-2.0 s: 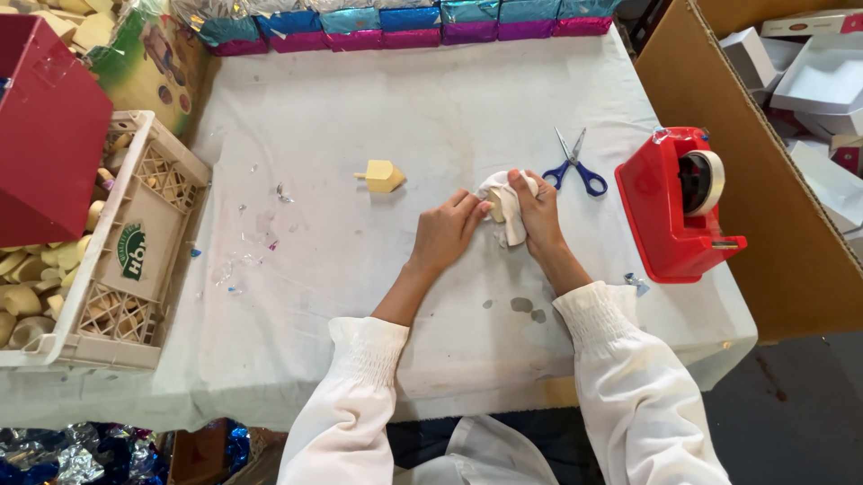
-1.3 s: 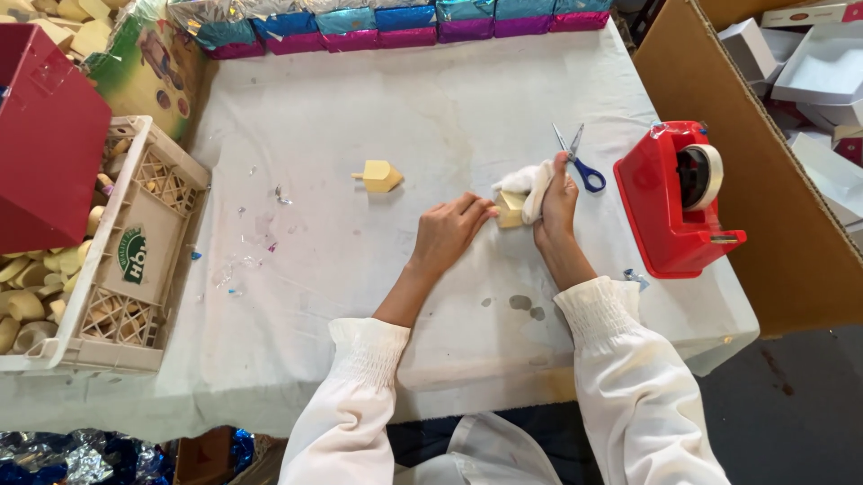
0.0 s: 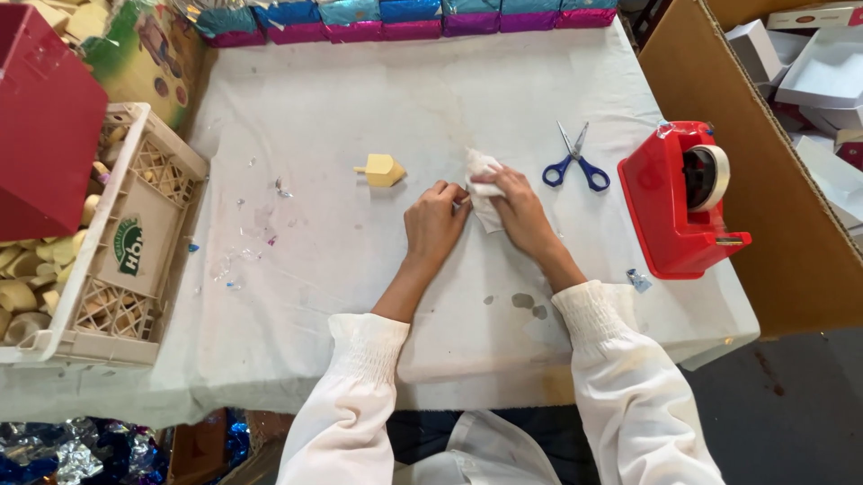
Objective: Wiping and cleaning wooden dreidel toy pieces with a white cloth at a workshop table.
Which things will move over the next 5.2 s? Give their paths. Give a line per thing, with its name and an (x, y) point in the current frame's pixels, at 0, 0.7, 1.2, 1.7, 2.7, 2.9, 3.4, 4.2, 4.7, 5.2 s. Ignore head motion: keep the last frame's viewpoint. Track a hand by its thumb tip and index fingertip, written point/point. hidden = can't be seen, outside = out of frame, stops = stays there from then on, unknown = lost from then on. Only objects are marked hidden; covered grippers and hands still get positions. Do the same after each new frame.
pale wooden dreidel: hidden hidden (488, 190) (483, 196) (487, 190) (488, 189) (483, 192) (487, 191) (438, 163) (439, 167)
small white cloth: (484, 185) (477, 178) (503, 170) (485, 181) (499, 177) (500, 178) (498, 183) (516, 174) (508, 175) (483, 185)
left hand: (470, 201)/(463, 200) (475, 206)/(465, 207) (479, 202)/(467, 206) (476, 204)/(471, 204) (479, 205)/(471, 202) (479, 204)/(470, 202) (473, 202)/(469, 199) (475, 201)/(468, 199) (431, 175)/(426, 173) (403, 171)/(374, 152)
right hand: (494, 198)/(476, 176) (480, 195)/(467, 176) (511, 171)/(508, 155) (491, 180)/(486, 169) (511, 172)/(505, 162) (512, 173)/(507, 162) (508, 187)/(500, 169) (526, 173)/(542, 149) (514, 181)/(523, 158) (498, 202)/(484, 185)

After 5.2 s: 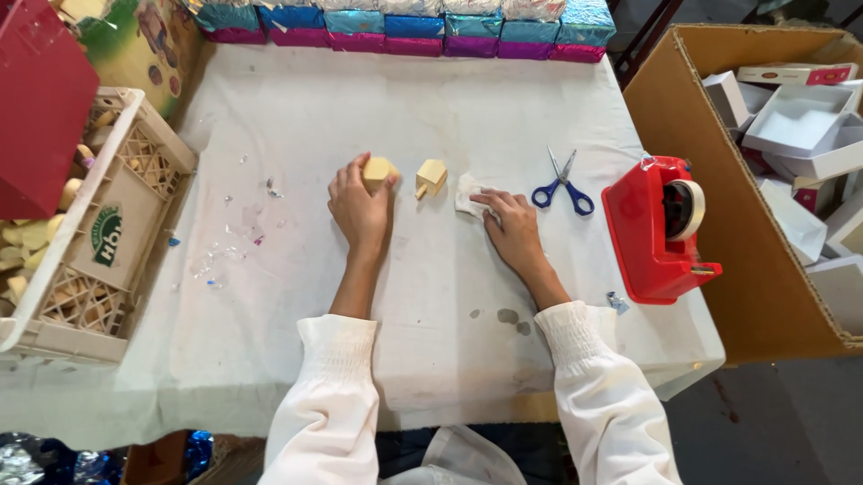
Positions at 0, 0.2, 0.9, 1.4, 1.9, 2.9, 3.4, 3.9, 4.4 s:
pale wooden dreidel: (379, 172) (414, 170) (471, 196) hidden hidden (473, 216) stops
left hand: (394, 177)/(366, 156) (428, 172)/(400, 159) (460, 216)/(460, 190) (465, 221)/(462, 189) (464, 222)/(455, 175) (468, 220)/(454, 192) (466, 220)/(447, 198) (460, 217)/(448, 193) (467, 218)/(458, 197)
right hand: (486, 214)/(473, 197) (495, 199)/(491, 182) (474, 210)/(477, 197) (475, 210)/(467, 193) (471, 214)/(466, 199) (482, 204)/(474, 191) (483, 200)/(477, 188) (474, 213)/(468, 201) (478, 201)/(478, 191)

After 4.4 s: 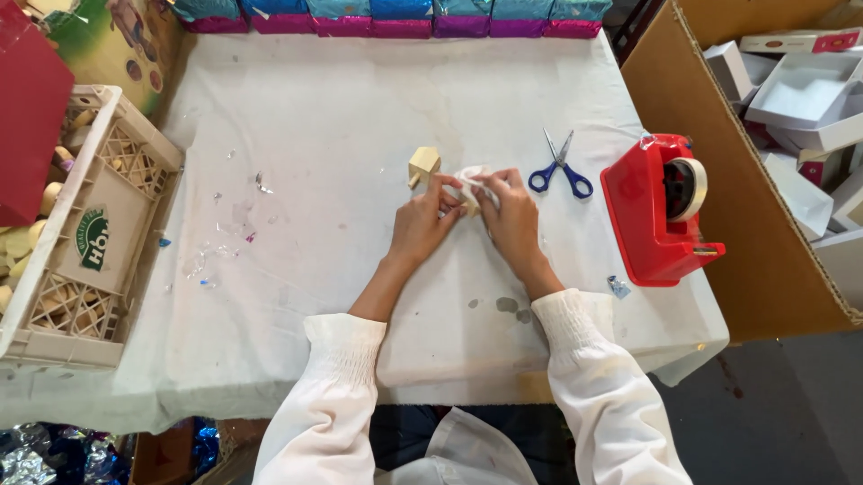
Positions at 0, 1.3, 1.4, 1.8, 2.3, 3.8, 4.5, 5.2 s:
small white cloth: (473, 185) (504, 181) (495, 181) (496, 180) (493, 182) (500, 183) (500, 181) (476, 194)
right hand: (475, 189)/(475, 178) (500, 174)/(509, 171) (489, 180)/(497, 171) (490, 182)/(497, 174) (490, 183)/(498, 176) (496, 178)/(499, 171) (495, 177)/(501, 171) (469, 195)/(475, 184)

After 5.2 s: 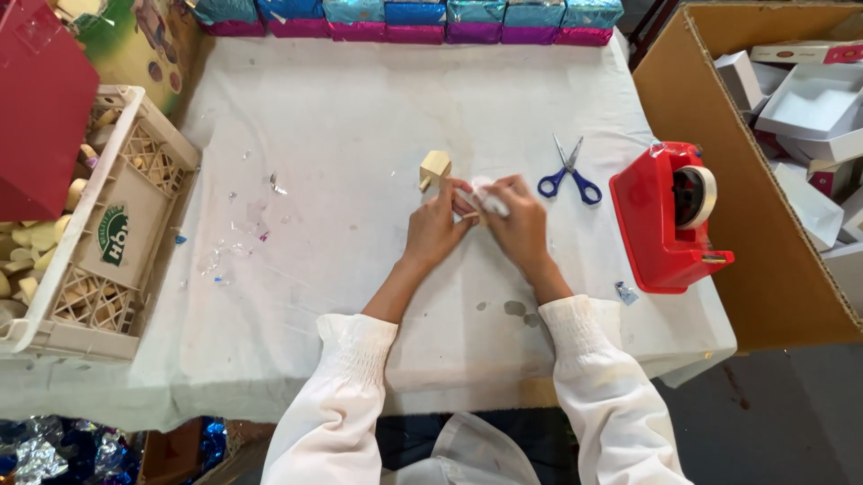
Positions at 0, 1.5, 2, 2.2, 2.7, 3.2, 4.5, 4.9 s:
small white cloth: (485, 198) (513, 182) (488, 200) (517, 190) (514, 185) (514, 186) (481, 200) (503, 185)
left hand: (477, 217)/(465, 190) (475, 212)/(460, 188) (475, 216)/(459, 187) (477, 216)/(460, 186) (476, 210)/(454, 184) (476, 217)/(463, 184) (471, 213)/(456, 171) (476, 212)/(460, 171)
right hand: (478, 200)/(484, 188) (512, 179)/(518, 175) (482, 201)/(491, 192) (511, 186)/(519, 182) (510, 183)/(521, 178) (507, 190)/(514, 179) (476, 210)/(479, 194) (498, 189)/(507, 180)

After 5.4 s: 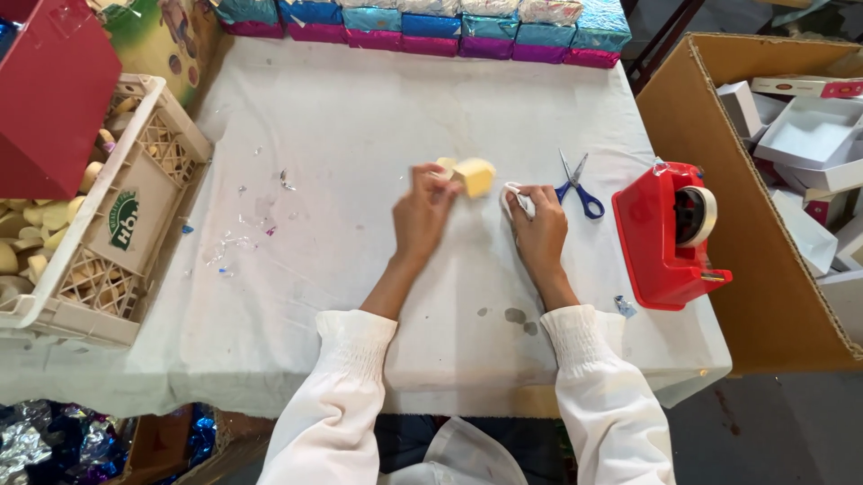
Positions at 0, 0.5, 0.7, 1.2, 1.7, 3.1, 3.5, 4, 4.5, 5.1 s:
pale wooden dreidel: (445, 167) (445, 167) (447, 172) (502, 217) (501, 218) (491, 204) (497, 212) stops
pale wooden dreidel: (473, 176) (415, 163) stops
left hand: (456, 185)/(437, 170) (425, 177)/(411, 177) (440, 192)/(429, 191) (488, 234)/(478, 230) (486, 228)/(476, 226) (480, 213)/(468, 215) (485, 220)/(470, 232) (491, 215)/(477, 219) (486, 221)/(472, 223) (482, 216)/(473, 216)

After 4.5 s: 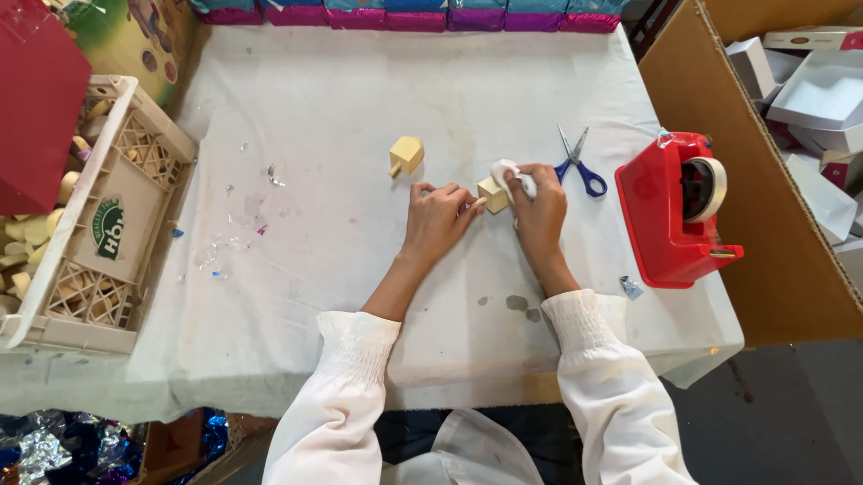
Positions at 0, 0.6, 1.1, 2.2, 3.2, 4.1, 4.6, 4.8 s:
pale wooden dreidel: (494, 194) (497, 194) (494, 201) (492, 200) (431, 156) (399, 129) stops
small white cloth: (511, 178) (525, 178) (520, 183) (521, 176) (503, 190) (499, 192) stops
left hand: (484, 205)/(469, 208) (479, 200)/(470, 200) (483, 209)/(473, 207) (479, 212)/(472, 208) (420, 161)/(407, 160) (409, 168)/(401, 162) outside (4, 262)/outside
right hand: (509, 172)/(517, 173) (524, 171)/(535, 172) (516, 173)/(526, 171) (517, 177)/(527, 171) (495, 185)/(504, 178) (494, 186)/(503, 179) (492, 189)/(499, 183) (487, 191)/(495, 185)

